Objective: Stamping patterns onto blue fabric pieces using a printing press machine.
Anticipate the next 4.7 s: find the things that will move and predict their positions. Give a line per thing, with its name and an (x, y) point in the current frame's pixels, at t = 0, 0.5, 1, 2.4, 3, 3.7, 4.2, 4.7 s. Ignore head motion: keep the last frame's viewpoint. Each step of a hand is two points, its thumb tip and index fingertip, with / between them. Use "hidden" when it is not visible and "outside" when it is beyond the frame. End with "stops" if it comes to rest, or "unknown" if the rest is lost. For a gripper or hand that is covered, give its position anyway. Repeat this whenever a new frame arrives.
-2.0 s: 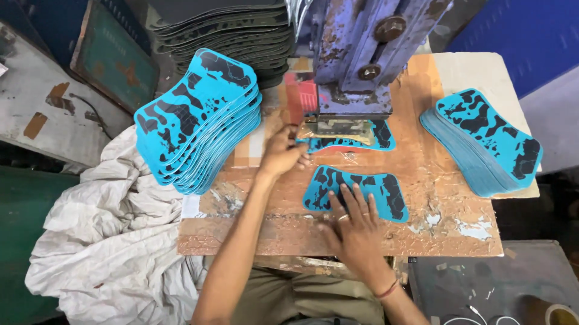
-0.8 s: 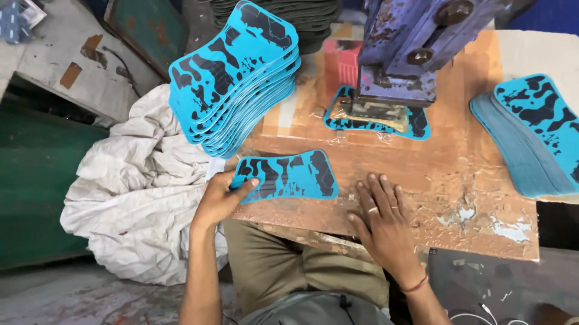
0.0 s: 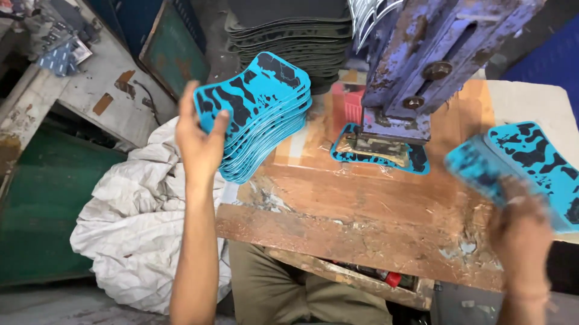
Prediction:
blue and black patterned fabric piece: (380, 156) (380, 156) (376, 165) (295, 197) (249, 97) stops
blue and black patterned fabric piece: (493, 181) (390, 205) (393, 210) (382, 157) (382, 157) (386, 152) (288, 201) (296, 201)
blue and black patterned fabric piece: (541, 164) (541, 164) (541, 164) (541, 164) (449, 204) (392, 206) (391, 172) (384, 155)
left hand: (223, 112)/(200, 88) (334, 162)/(319, 134) (333, 172)/(334, 153) (265, 209)/(266, 205) (223, 146)/(193, 124) (346, 152)/(341, 135) (258, 210)/(261, 204) (268, 207)/(269, 209)
right hand: (494, 205)/(501, 183) (373, 220)/(384, 197) (344, 255)/(359, 217) (362, 245)/(371, 215) (445, 224)/(451, 205) (370, 221)/(381, 198) (344, 211)/(361, 173) (341, 193)/(354, 162)

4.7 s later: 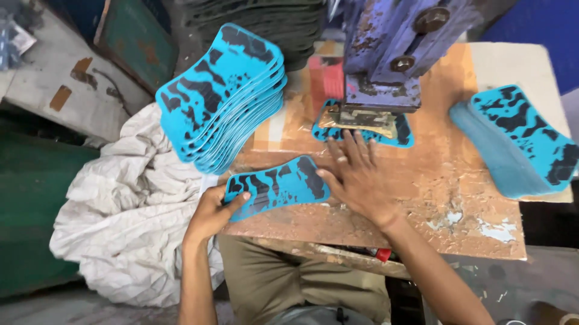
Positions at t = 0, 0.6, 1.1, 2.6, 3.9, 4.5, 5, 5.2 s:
blue and black patterned fabric piece: (277, 187) (273, 186) (214, 74) (214, 74) hidden hidden hidden hidden
blue and black patterned fabric piece: (364, 132) (361, 131) (361, 131) (276, 187) (223, 72) (219, 84) stops
blue and black patterned fabric piece: (525, 131) (525, 131) (479, 158) (366, 129) (360, 131) (360, 131) (367, 129) (311, 165)
blue and black patterned fabric piece: hidden hidden (519, 126) (519, 126) (511, 124) (377, 182) (378, 181) (385, 193)
left hand: (248, 197)/(249, 198) (243, 196)/(242, 196) (171, 101)/(115, 70) (249, 197)/(251, 196) (228, 125)/(188, 53) (307, 151)/(283, 113) (328, 135)/(330, 126) (281, 181)/(283, 159)
right hand: (322, 176)/(333, 142) (348, 224)/(354, 194) (468, 172)/(472, 154) (317, 169)/(329, 132) (478, 146)/(520, 124) (353, 201)/(363, 184) (333, 217)/(346, 184) (334, 243)/(348, 202)

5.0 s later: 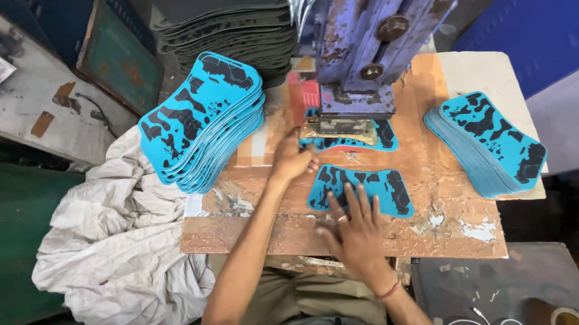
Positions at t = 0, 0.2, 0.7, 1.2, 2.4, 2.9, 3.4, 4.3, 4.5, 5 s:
blue and black patterned fabric piece: (348, 140) (296, 178) (266, 200) (269, 201) (197, 102) (197, 102) (197, 102) (197, 102) (197, 102) hidden
blue and black patterned fabric piece: (360, 190) (367, 202) (346, 142) (342, 144) (342, 144) (346, 139) (256, 199) (261, 196) (261, 198) (189, 93)
blue and black patterned fabric piece: (492, 133) (492, 133) (492, 133) (492, 133) (351, 199) (352, 194) (351, 160) (342, 144) stops
blue and black patterned fabric piece: hidden hidden hidden hidden (484, 135) (484, 135) (484, 135) (484, 135) (484, 135) (458, 146)
left hand: (311, 148)/(313, 139) (268, 196)/(268, 174) (240, 217)/(243, 215) (239, 216)/(240, 217) (259, 174)/(242, 146) (306, 143)/(302, 126) (225, 217)/(228, 208) (231, 210)/(234, 210) (230, 213)/(232, 211) (158, 122)/(124, 88)
right hand: (321, 229)/(331, 195) (323, 255)/(333, 213) (300, 181)/(309, 144) (329, 235)/(333, 201) (337, 218)/(348, 190) (333, 213)/(341, 187) (312, 212)/(321, 171) (328, 237)/(331, 205) (330, 238)/(333, 208) (457, 168)/(463, 147)

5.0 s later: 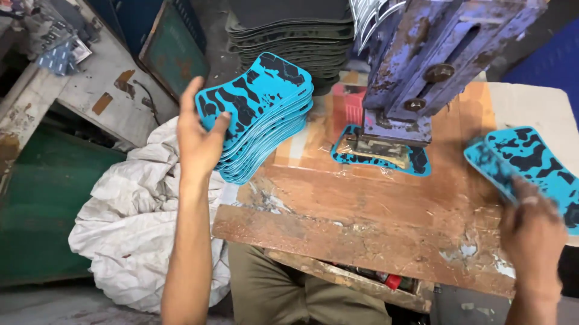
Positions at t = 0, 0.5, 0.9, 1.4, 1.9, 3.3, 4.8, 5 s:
blue and black patterned fabric piece: (381, 157) (381, 157) (389, 160) (292, 204) (302, 203) (255, 92) stops
blue and black patterned fabric piece: (508, 181) (396, 211) (395, 210) (393, 165) (387, 159) (388, 161) (295, 204) (296, 205)
blue and black patterned fabric piece: (538, 164) (538, 164) (538, 164) (538, 164) (538, 164) (408, 212) (385, 160) (385, 160)
left hand: (224, 115)/(202, 81) (328, 174)/(314, 145) (349, 158)/(347, 145) (262, 214)/(264, 208) (274, 211)/(276, 209) (319, 180)/(309, 149) (270, 211)/(270, 214) (270, 212)/(270, 214)
right hand: (504, 203)/(513, 182) (374, 225)/(387, 205) (360, 234)/(375, 206) (342, 200)/(358, 164) (342, 202)/(354, 171) (375, 230)/(387, 211) (345, 208)/(358, 177) (357, 242)/(367, 210)

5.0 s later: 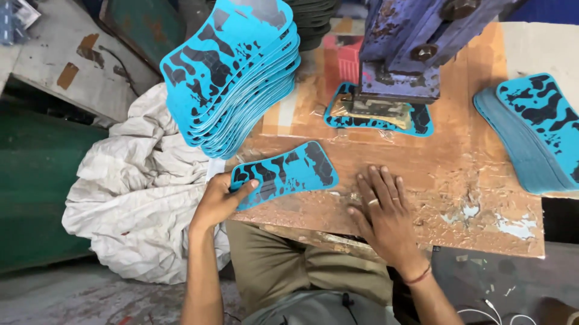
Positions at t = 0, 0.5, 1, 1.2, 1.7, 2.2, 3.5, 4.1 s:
blue and black patterned fabric piece: (284, 174) (207, 36) (218, 43) (218, 43) (218, 43) (218, 43) hidden hidden
blue and black patterned fabric piece: (378, 119) (378, 119) (378, 119) (378, 119) (382, 112) (280, 174) (204, 44) (228, 41)
blue and black patterned fabric piece: (546, 119) (546, 119) (438, 160) (391, 179) (390, 170) (385, 119) stops
blue and black patterned fabric piece: hidden hidden (554, 122) (554, 122) (554, 122) (554, 122) (544, 120) (398, 177)
left hand: (257, 184)/(257, 186) (183, 73)/(176, 63) (273, 150)/(259, 124) (307, 147)/(296, 120) (336, 118)/(334, 103) (252, 182)/(255, 178) (174, 71)/(157, 55) (326, 130)/(306, 98)
right hand: (350, 209)/(360, 175) (393, 194)/(399, 170) (433, 193)/(437, 171) (372, 201)/(387, 177) (343, 208)/(361, 174) (330, 161)/(346, 121) (514, 140)/(551, 112) (363, 198)/(386, 161)

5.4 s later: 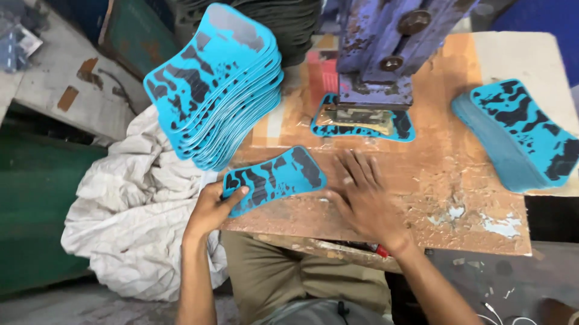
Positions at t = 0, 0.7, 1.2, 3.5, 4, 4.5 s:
blue and black patterned fabric piece: (274, 180) (196, 62) (202, 71) hidden hidden hidden
blue and black patterned fabric piece: (525, 125) (525, 125) (442, 159) (361, 130) stops
blue and black patterned fabric piece: hidden hidden (512, 126) (512, 126) (417, 193) (377, 184)
left hand: (246, 192)/(245, 196) (163, 84)/(129, 53) (284, 179)/(279, 161) unknown
right hand: (327, 195)/(337, 160) (447, 155)/(489, 134) (435, 169)/(449, 154) (425, 179)/(457, 162) (402, 208)/(414, 181) (355, 203)/(365, 181)

